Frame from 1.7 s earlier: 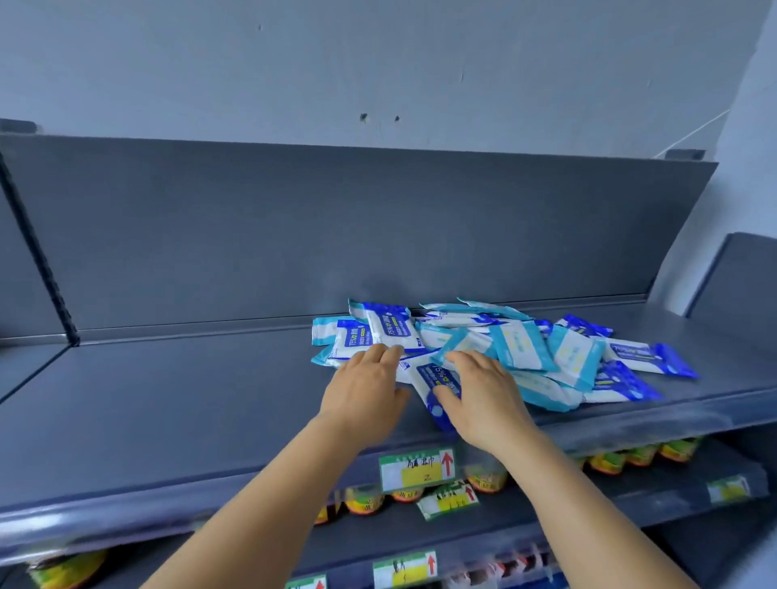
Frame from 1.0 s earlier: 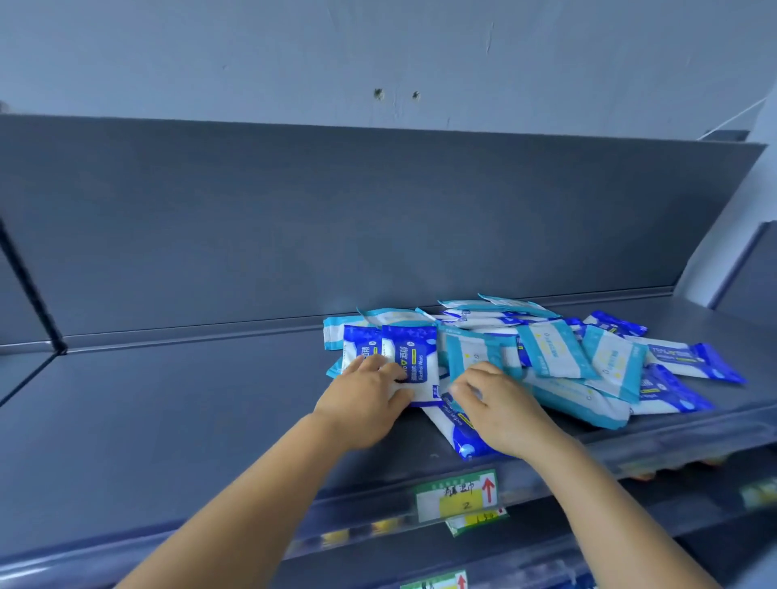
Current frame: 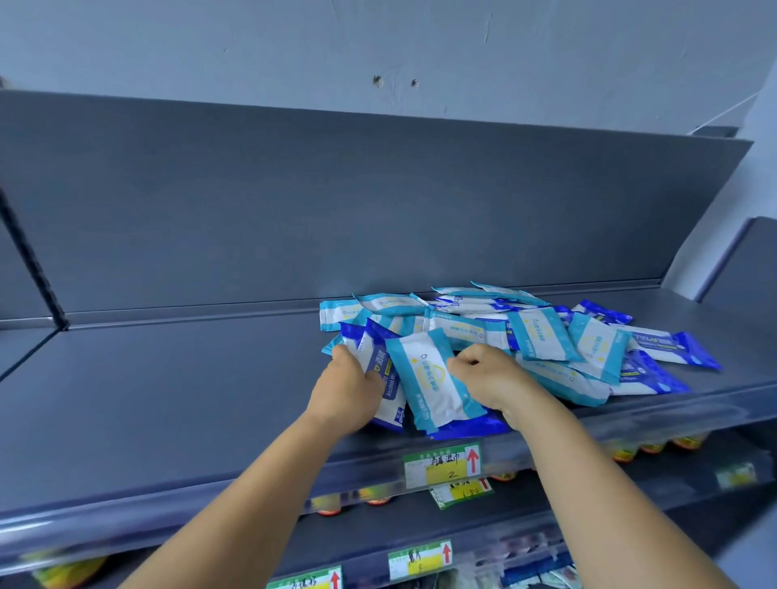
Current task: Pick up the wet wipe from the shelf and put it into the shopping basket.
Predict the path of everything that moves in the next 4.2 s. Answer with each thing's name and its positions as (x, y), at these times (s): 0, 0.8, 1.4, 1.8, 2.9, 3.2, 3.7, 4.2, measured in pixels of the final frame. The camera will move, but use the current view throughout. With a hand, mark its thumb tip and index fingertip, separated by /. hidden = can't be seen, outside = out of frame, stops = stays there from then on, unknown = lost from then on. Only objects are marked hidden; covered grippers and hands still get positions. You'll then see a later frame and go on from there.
bunch of blue and teal wet wipe packs: (415, 380) (477, 436) hidden hidden hidden hidden hidden hidden
left hand: (373, 367)/(358, 360) (409, 433)/(408, 414) outside unknown
right hand: (450, 357)/(456, 376) (530, 437)/(530, 413) unknown

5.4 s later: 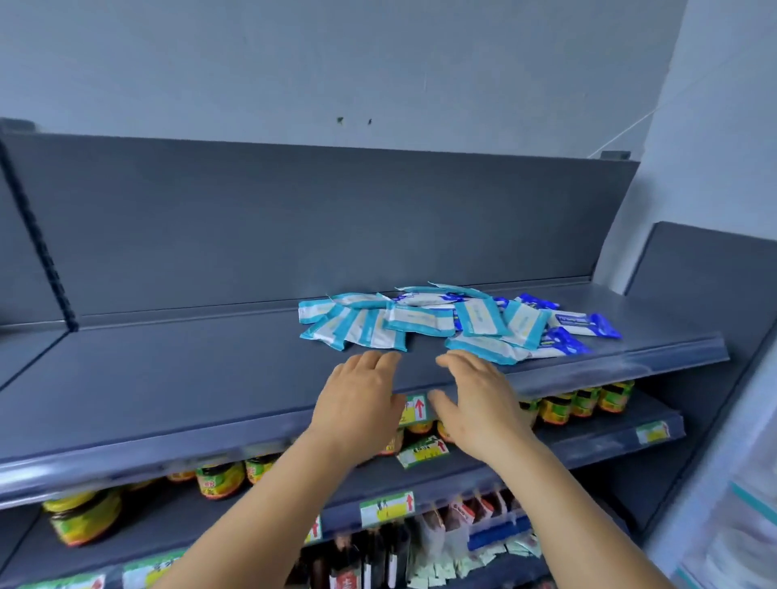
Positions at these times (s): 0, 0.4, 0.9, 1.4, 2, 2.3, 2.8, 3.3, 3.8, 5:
bunch of teal wet wipe packs: (379, 322) (379, 322) (380, 330) (347, 355) (363, 351) (357, 350) (351, 355) (365, 335) (540, 370) hidden
left hand: (406, 382)/(402, 336) (380, 334)/(368, 303) (374, 316)/(356, 302) (318, 319)/(309, 330) (295, 320)/(291, 323) (315, 330)/(308, 337) (315, 343)/(301, 330) (329, 335)/(333, 321) (523, 355)/(527, 354) unknown
right hand: (430, 384)/(437, 346) (416, 333)/(413, 313) (399, 323)/(393, 305) (381, 332)/(369, 326) (393, 332)/(402, 336) (368, 339)/(383, 345) (357, 354)/(367, 350) (376, 331)/(389, 312) (566, 378)/(579, 363) unknown

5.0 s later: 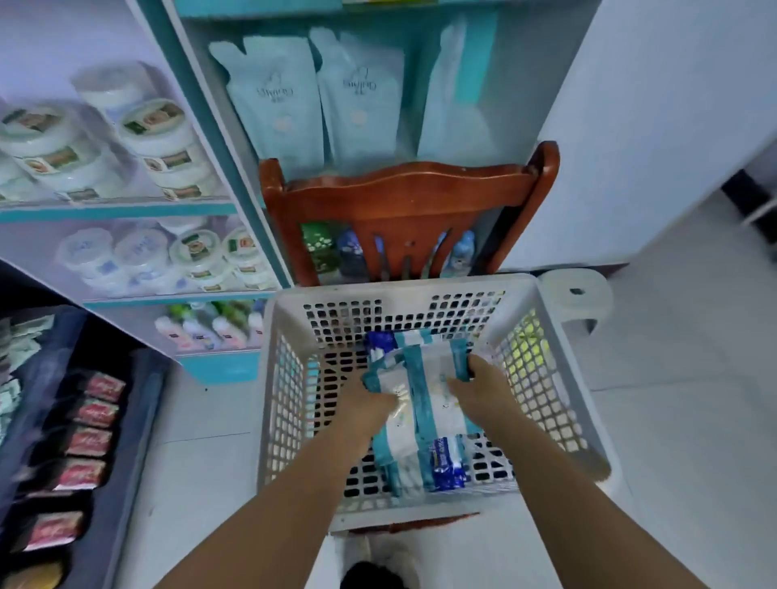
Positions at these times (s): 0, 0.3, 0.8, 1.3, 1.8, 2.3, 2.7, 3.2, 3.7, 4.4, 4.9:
bunch of teal wet wipe packs: (421, 391) (422, 427) (426, 458) stops
left hand: (406, 406)/(395, 389) (403, 434)/(399, 418) (406, 455)/(386, 416) (369, 415)/(361, 384) (13, 467)/outside unknown
right hand: (449, 375)/(449, 373) (447, 410)/(443, 410) (460, 441)/(455, 409) (395, 413)/(394, 378) (44, 444)/(51, 400) unknown

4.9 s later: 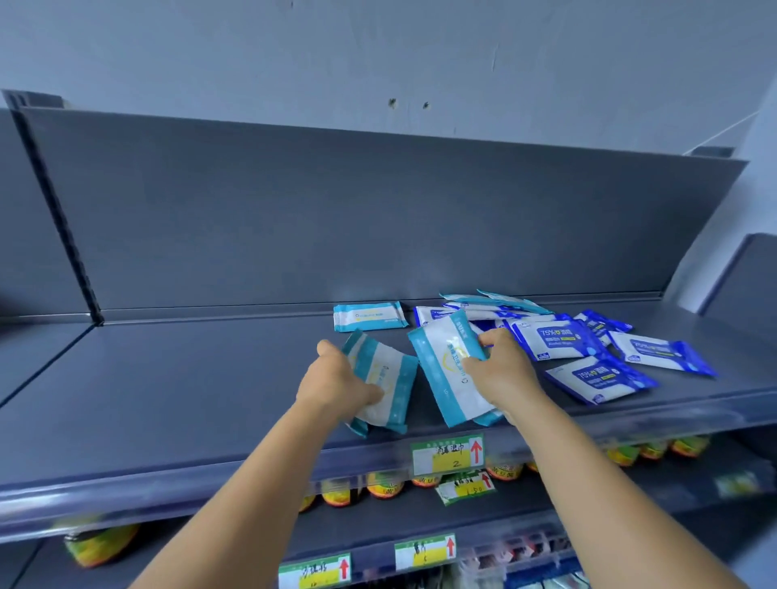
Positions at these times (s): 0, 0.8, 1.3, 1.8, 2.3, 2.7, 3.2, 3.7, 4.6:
bunch of teal wet wipe packs: (415, 378) (613, 440) outside hidden hidden hidden hidden hidden hidden
left hand: (380, 387)/(342, 364) (574, 417)/(562, 400) outside unknown
right hand: (466, 357)/(476, 341) (686, 452)/(676, 437) outside unknown

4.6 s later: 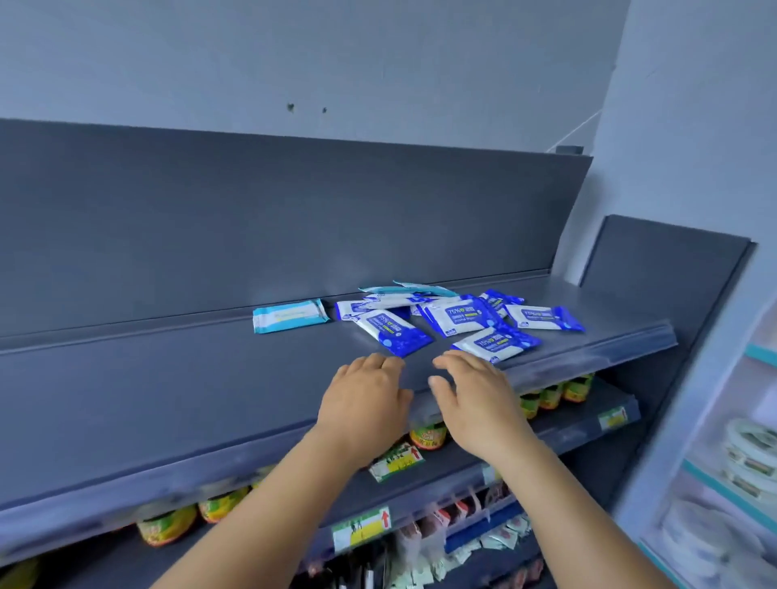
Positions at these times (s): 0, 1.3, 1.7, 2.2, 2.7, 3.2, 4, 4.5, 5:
bunch of blue wipe packs with one teal pack: (425, 334) (394, 356) (358, 322) (343, 339) (346, 355) (391, 321) outside outside outside
left hand: (410, 381)/(404, 354) (369, 357)/(352, 347) (319, 313)/(312, 311) (314, 319)/(306, 320) (322, 341)/(291, 336) (346, 306)/(340, 312) outside outside outside
right hand: (430, 372)/(431, 354) (419, 351)/(421, 333) (397, 294)/(389, 289) (374, 311)/(365, 303) (368, 339)/(382, 333) (429, 296)/(430, 299) outside unknown

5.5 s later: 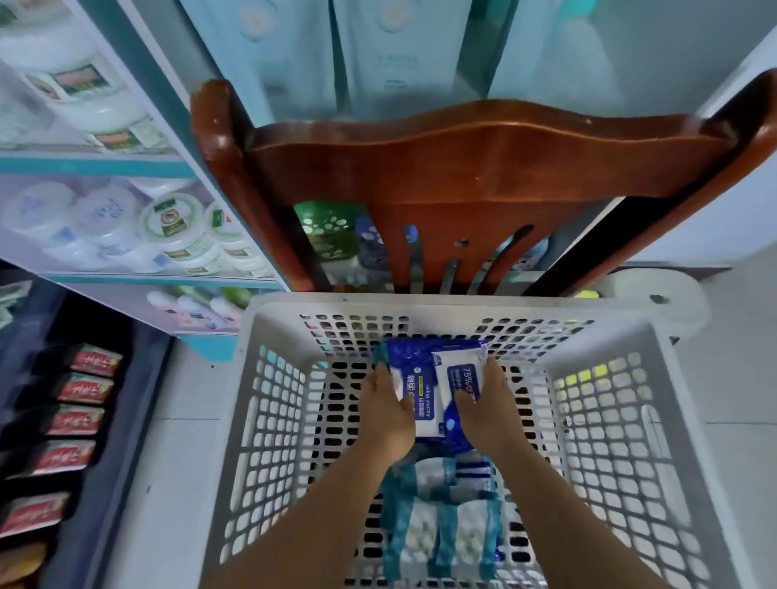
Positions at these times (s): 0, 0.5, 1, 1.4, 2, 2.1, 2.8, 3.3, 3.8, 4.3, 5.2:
left hand: (404, 394)/(386, 361) (267, 418)/(274, 370) unknown
right hand: (461, 394)/(474, 367) (306, 404)/(321, 356) unknown

